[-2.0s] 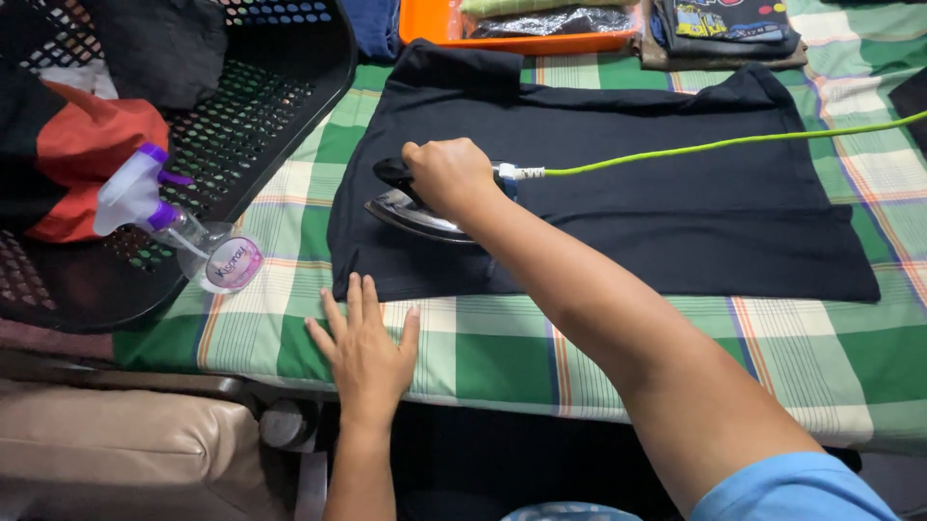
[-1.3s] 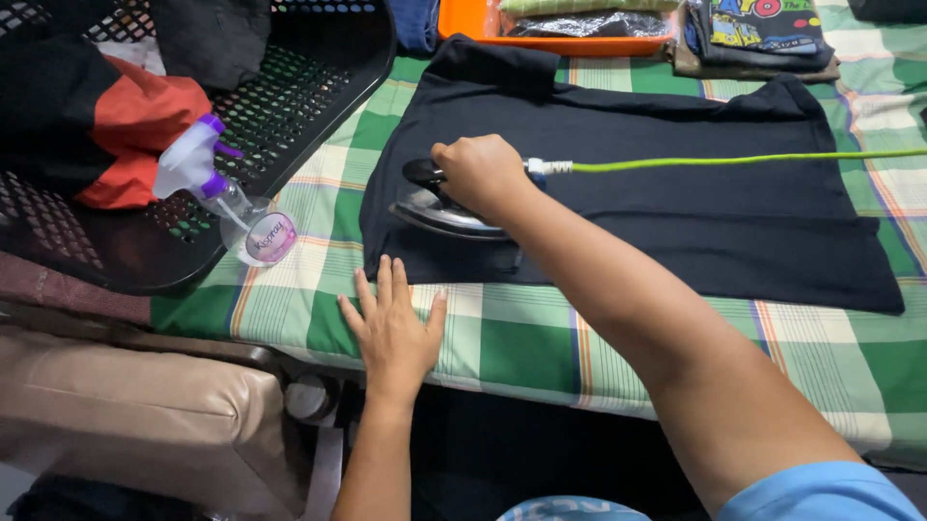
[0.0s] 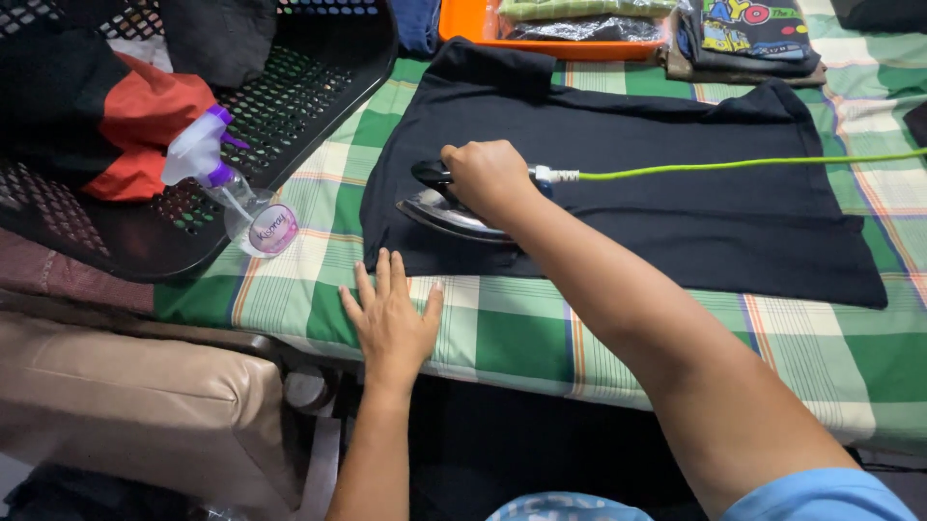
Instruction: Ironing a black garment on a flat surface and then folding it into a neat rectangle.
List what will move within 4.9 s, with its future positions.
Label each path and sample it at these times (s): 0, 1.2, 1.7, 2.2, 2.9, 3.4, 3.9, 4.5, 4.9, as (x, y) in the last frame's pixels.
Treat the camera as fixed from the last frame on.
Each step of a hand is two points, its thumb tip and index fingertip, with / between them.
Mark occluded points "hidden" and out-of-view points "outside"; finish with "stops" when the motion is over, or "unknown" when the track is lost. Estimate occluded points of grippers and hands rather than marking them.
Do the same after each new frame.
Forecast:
clothes iron with green cord: (466, 208) (461, 243) (462, 232) (464, 219) (536, 272) (788, 372) outside outside outside
left hand: (439, 289)/(396, 257) (422, 291)/(394, 271) (425, 290)/(398, 266) (424, 292)/(396, 267) (422, 296)/(397, 266) stops
right hand: (461, 186)/(459, 165) (452, 223)/(444, 199) (457, 200)/(457, 189) (458, 192)/(454, 176) (539, 249)/(536, 228) (811, 344)/(827, 343) outside (917, 280)/outside (726, 224)/(741, 211)

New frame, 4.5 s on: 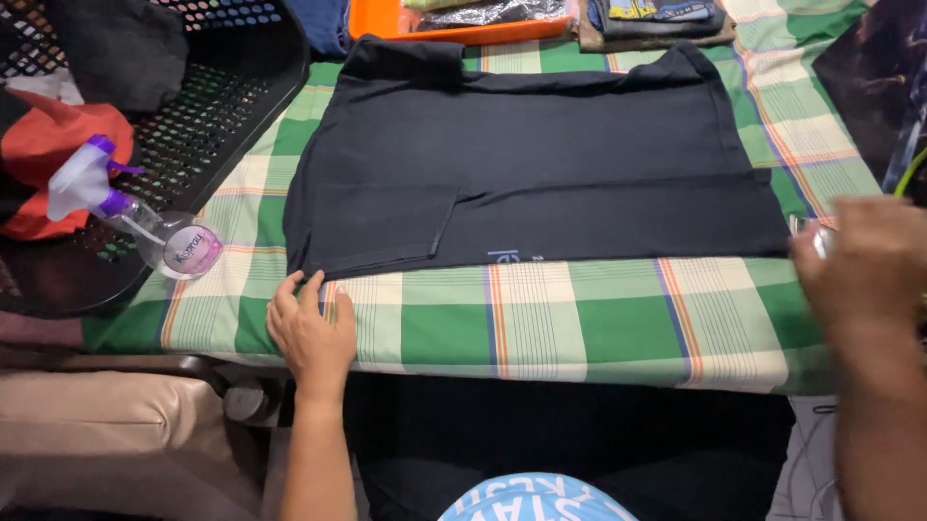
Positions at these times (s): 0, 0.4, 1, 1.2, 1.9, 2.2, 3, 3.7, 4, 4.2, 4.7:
black T-shirt: (524, 162) (524, 162) (531, 162) (538, 165) (534, 166) (530, 165) (523, 152) (517, 171) (522, 173) (522, 183) (525, 195)
left hand: (339, 294)/(320, 274) (340, 293)/(324, 277) (363, 164)/(348, 156) (371, 58)/(358, 60) (363, 46)/(363, 58) (376, 61)/(369, 79) (349, 9)/outside (303, 215)/(306, 200) (320, 215)/(321, 219) (315, 249)/(314, 232) (318, 290)/(336, 283)
right hand: (815, 224)/(838, 215) (646, 190)/(659, 175) (636, 88)/(641, 66) (642, 100)/(639, 66) (632, 103)/(650, 93) (638, 103)/(647, 81) (653, 112)/(668, 106) (676, 146)/(687, 126) (704, 165)/(714, 145) (713, 216)/(720, 185) (724, 216)/(727, 206)

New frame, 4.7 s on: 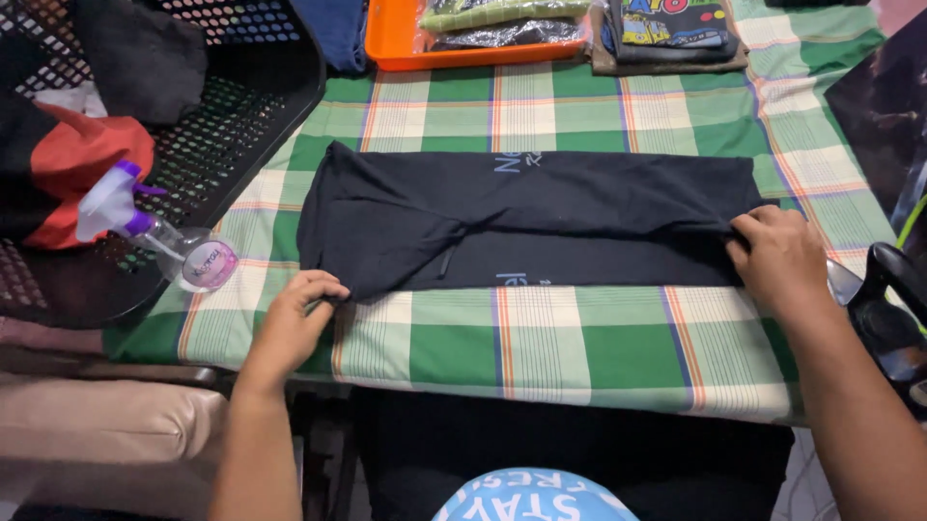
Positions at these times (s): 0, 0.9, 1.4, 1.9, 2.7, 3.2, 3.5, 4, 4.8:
left hand: (328, 303)/(346, 297) (361, 321)/(367, 297) (339, 288)/(348, 270) (311, 236)/(322, 215) (311, 229)/(311, 222) (331, 240)/(337, 232) (311, 264)/(317, 257) (317, 256)/(322, 246) (319, 259)/(323, 250)
right hand: (730, 241)/(733, 231) (731, 247)/(734, 245) (745, 248)/(747, 227) (755, 231)/(763, 224) (768, 246)/(755, 230) (722, 177)/(747, 153) (747, 163)/(751, 174) (744, 139)/(748, 164) (807, 134)/(825, 126)

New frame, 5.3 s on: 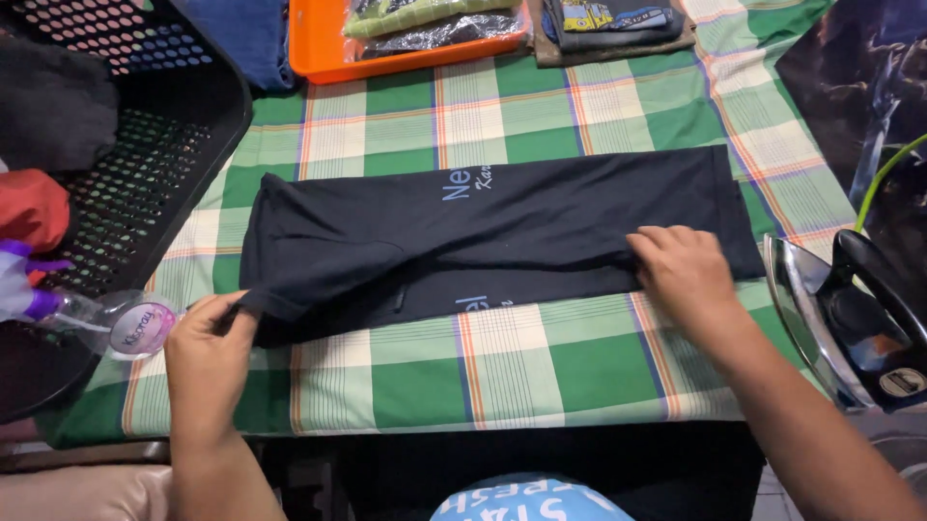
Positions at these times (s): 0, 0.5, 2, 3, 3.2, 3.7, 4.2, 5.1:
left hand: (255, 303)/(258, 297) (274, 213)/(248, 250) (330, 335)/(333, 316) (269, 263)/(275, 309) (281, 197)/(258, 202) (272, 179)/(265, 182) (263, 174)/(259, 177) (334, 176)/(287, 158)
right hand: (645, 267)/(632, 242) (702, 222)/(669, 204) (695, 196)/(701, 186) (728, 191)/(724, 156) (754, 142)/(746, 135) (706, 121)/(720, 118) (713, 122)/(727, 122) (703, 129)/(722, 131)

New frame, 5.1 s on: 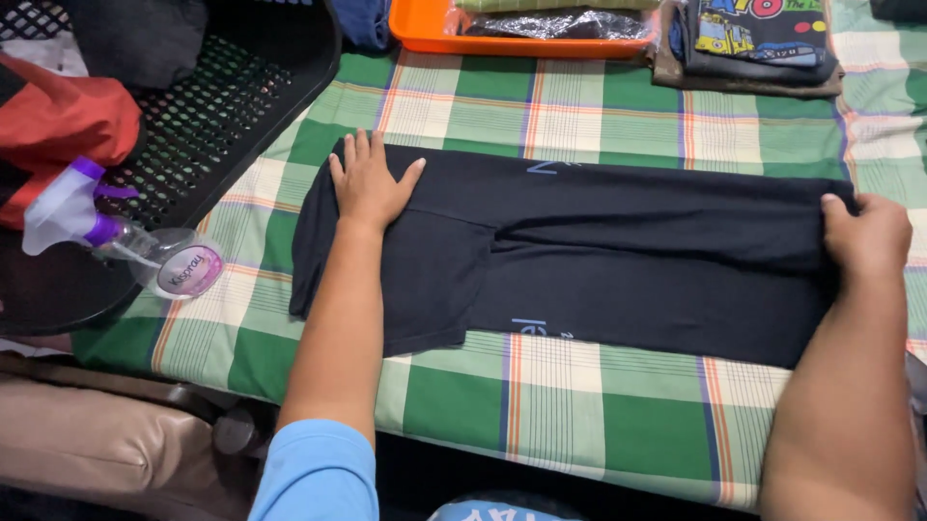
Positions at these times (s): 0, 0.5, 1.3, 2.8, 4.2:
left hand: (422, 161)/(375, 129) (460, 170)/(445, 160) (511, 241)/(515, 241) (562, 239)/(561, 232) (525, 159)/(515, 152)
right hand: (827, 195)/(846, 201) (832, 202)/(837, 225) (836, 197)/(847, 215) (589, 252)/(597, 238) (618, 238)/(600, 213)

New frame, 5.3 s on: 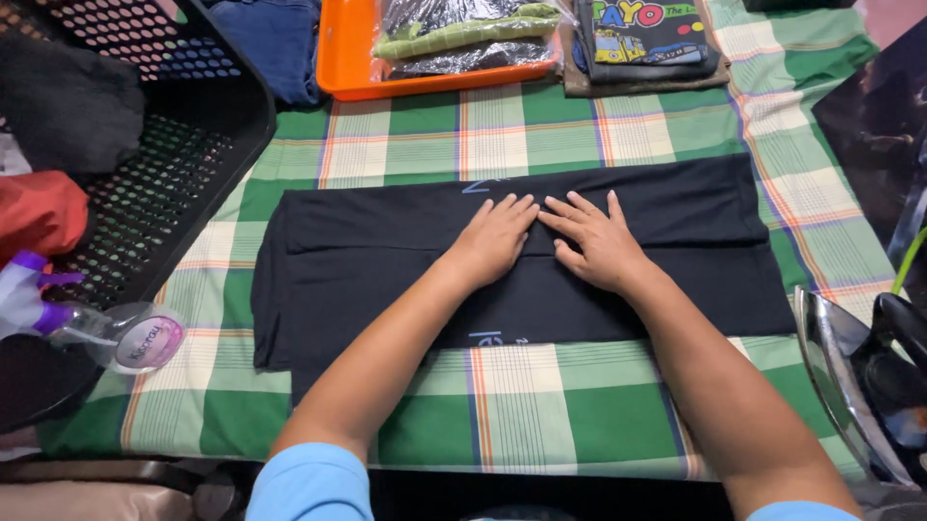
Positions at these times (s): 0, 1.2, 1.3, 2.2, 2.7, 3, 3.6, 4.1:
left hand: (523, 235)/(536, 209) (525, 246)/(510, 203) (497, 245)/(477, 202) (518, 244)/(515, 240) (444, 228)/(414, 197) (367, 209)/(316, 192) (385, 216)/(349, 188) (424, 224)/(409, 191)
right hand: (559, 244)/(540, 215) (600, 214)/(614, 179) (613, 207)/(630, 176) (610, 208)/(622, 178) (591, 215)/(608, 180) (629, 194)/(663, 168) (630, 198)/(662, 170) (443, 223)/(445, 188)

